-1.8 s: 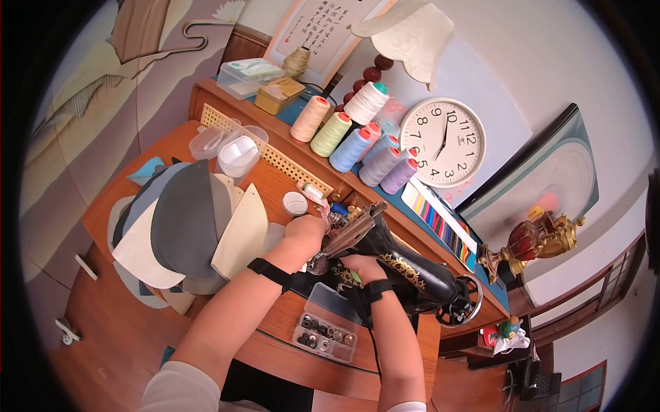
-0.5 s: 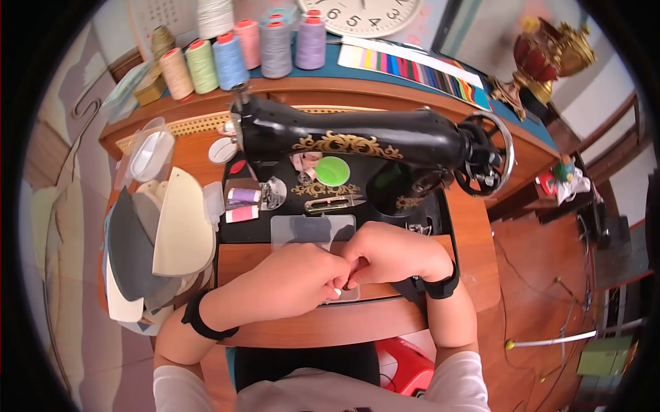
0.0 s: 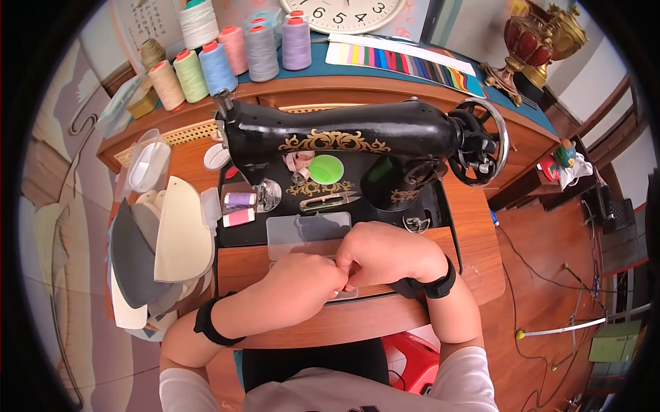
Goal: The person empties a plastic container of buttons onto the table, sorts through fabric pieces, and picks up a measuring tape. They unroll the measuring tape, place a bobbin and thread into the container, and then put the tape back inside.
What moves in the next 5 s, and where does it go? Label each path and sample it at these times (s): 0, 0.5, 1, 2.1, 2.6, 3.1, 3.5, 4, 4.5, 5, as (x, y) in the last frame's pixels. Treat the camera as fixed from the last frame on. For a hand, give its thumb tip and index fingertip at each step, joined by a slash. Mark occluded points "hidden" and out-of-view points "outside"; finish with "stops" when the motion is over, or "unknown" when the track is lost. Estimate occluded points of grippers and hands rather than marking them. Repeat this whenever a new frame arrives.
left hand: (334, 293)/(334, 290) (328, 289)/(327, 288) (329, 288)/(329, 287) (218, 210)/(223, 201) (241, 182)/(241, 165) (251, 169)/(257, 160) (252, 163)/(253, 157) (249, 156)/(246, 156) (241, 158)/(244, 158) (241, 163)/(243, 160)
right hand: (352, 284)/(348, 276) (352, 282)/(349, 275) (351, 281)/(350, 274) (301, 189)/(295, 179) (287, 168)/(304, 167) (287, 159)/(294, 147) (283, 165)/(293, 165) (286, 171)/(297, 176) (264, 172)/(256, 169) (273, 177)/(272, 171)

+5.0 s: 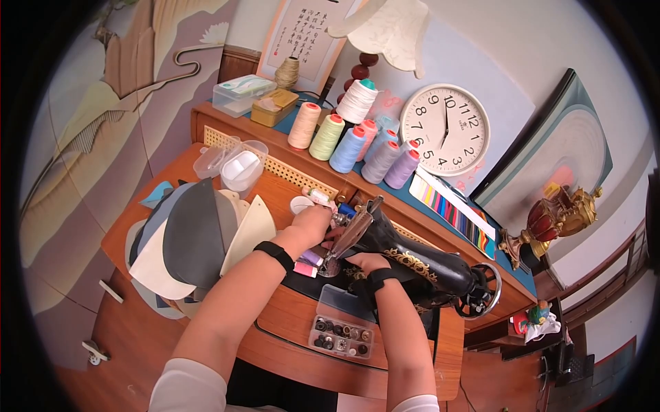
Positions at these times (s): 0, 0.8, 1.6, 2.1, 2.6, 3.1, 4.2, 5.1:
black button: hidden hidden hidden hidden (342, 286) (361, 335) (362, 347) hidden
left hand: (322, 228)/(323, 226) (326, 228)/(325, 226) (320, 229)/(322, 224) (311, 233)/(314, 230) (336, 291)/(335, 285) (357, 337)/(359, 334) (358, 348)/(357, 345) (366, 341)/(361, 334)
right hand: (336, 252)/(334, 246) (339, 256)/(339, 256) (340, 253)/(342, 254) (358, 271)/(366, 267) (375, 302)/(378, 297) (376, 337)/(376, 329) (370, 350)/(370, 344) (372, 341)/(374, 337)

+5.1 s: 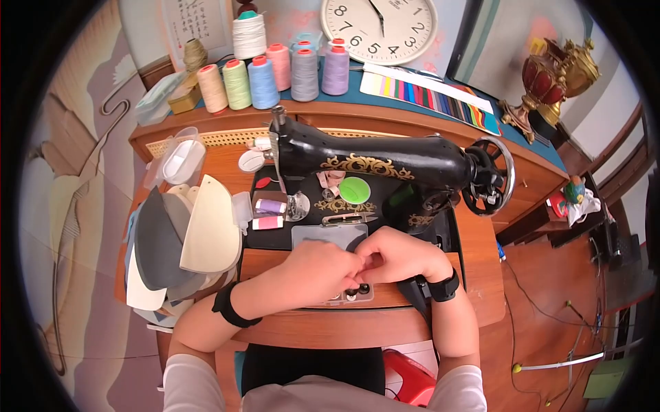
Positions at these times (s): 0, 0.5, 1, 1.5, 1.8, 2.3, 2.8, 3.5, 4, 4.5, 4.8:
pink measuring tape: (330, 179) (330, 179) hidden hidden hidden (281, 158) (283, 160) (278, 158) (270, 161) (320, 183) (320, 183)
left hand: (353, 283)/(344, 278) (271, 208)/(265, 205) (259, 184)/(260, 182) (272, 169)/(277, 161) (269, 164)/(273, 160) (275, 160)/(277, 160) (278, 165)/(282, 161) (277, 166)/(280, 162) (271, 162)/(273, 163) (279, 171)/(277, 163) (275, 167)/(277, 163)
right hand: (362, 281)/(366, 275) (340, 235)/(349, 233) (318, 189)/(320, 185) (321, 185)/(329, 193) (298, 172)/(307, 165) (293, 167)/(295, 160) (316, 157)/(319, 149) (308, 157)/(309, 152) (305, 153)/(307, 149) (335, 164)/(339, 161) (339, 167)/(342, 162)

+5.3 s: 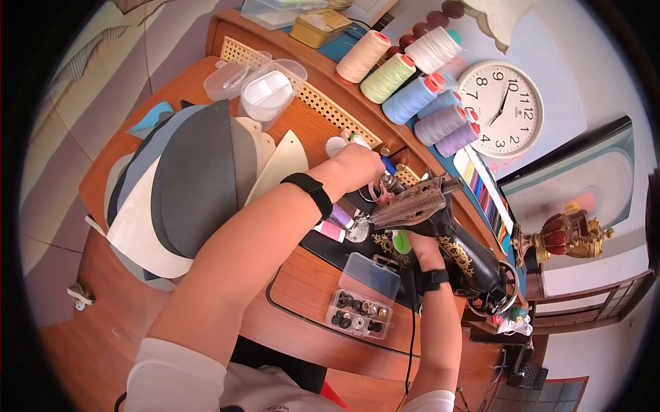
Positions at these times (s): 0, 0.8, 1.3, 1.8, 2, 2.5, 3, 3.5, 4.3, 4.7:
pink measuring tape: (378, 190) (378, 190) (378, 190) (378, 190) (378, 190) (378, 190) (378, 190) (392, 205) (409, 224) (390, 207)
small dark button: hidden (417, 242) (385, 317) (368, 321) hidden hidden hidden hidden hidden hidden
left hand: (367, 176)/(367, 175) (351, 171)/(356, 170) (357, 306)/(361, 310) (342, 315)/(342, 317) (340, 314)/(342, 318) (356, 309)/(359, 308) (392, 181)/(391, 178) (382, 199)/(380, 182) (374, 199)/(373, 183) (373, 195)/(371, 181)
right hand: (404, 218)/(405, 211) (417, 247)/(419, 243) (381, 323)/(385, 316) (352, 323)/(352, 318) (352, 322)/(351, 317) (382, 316)/(380, 310) (411, 248)/(410, 241) (390, 216)/(380, 219) (404, 235)/(403, 232) (389, 227)/(388, 211)

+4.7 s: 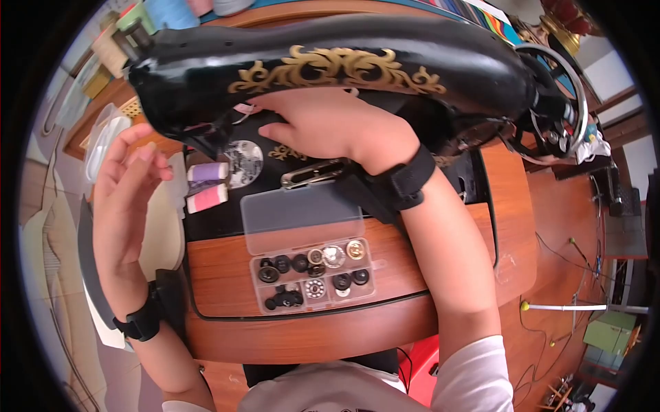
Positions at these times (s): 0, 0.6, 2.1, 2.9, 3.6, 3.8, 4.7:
pink measuring tape: (245, 108) (256, 106) hidden (344, 111) stops
left hand: (147, 148)/(154, 129) (153, 148)/(160, 135) (156, 210)/(159, 196) (139, 199)/(143, 187) (146, 197)/(142, 184) (165, 222)/(168, 211) (322, 107)/(319, 94)
right hand: (264, 130)/(261, 110) (289, 135)/(269, 123) (268, 171)/(258, 148) (184, 194)/(180, 192) (209, 246)/(199, 242) (325, 203)/(313, 199) (374, 156)/(362, 149)

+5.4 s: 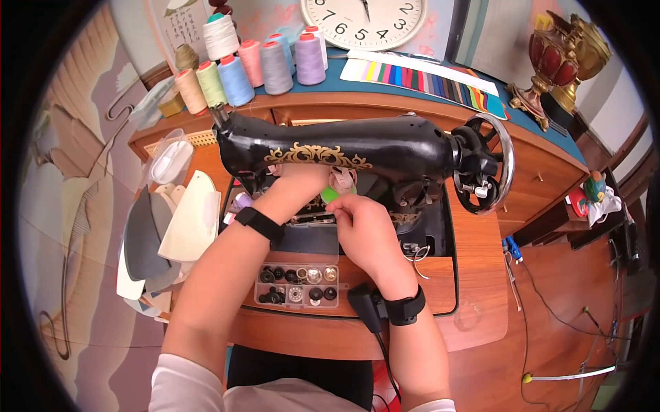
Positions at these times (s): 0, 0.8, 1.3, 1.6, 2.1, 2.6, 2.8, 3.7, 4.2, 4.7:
pink measuring tape: (343, 179) (343, 179) (343, 179) (343, 179) (343, 179) (343, 179) (343, 179) (343, 179) (294, 162) (311, 167)
metal-rimmed round button: hidden (319, 220) (317, 291) (323, 295) (325, 298) (312, 297) stops
left hand: (326, 160)/(326, 151) (297, 231)/(296, 230) (298, 301)/(301, 295) (298, 311)/(302, 305) (297, 307)/(304, 301) (245, 229)/(249, 223) (223, 198)/(225, 197) (203, 144)/(207, 135) (205, 141)/(208, 132) (195, 138)/(199, 130)
right hand: (341, 212)/(336, 209) (331, 224)/(328, 218) (326, 294)/(320, 286) (332, 291)/(324, 285) (332, 289)/(326, 286) (313, 262)/(312, 258) (314, 255)/(315, 251) (298, 177)/(299, 168) (272, 158)/(279, 152) (301, 127)/(301, 127)

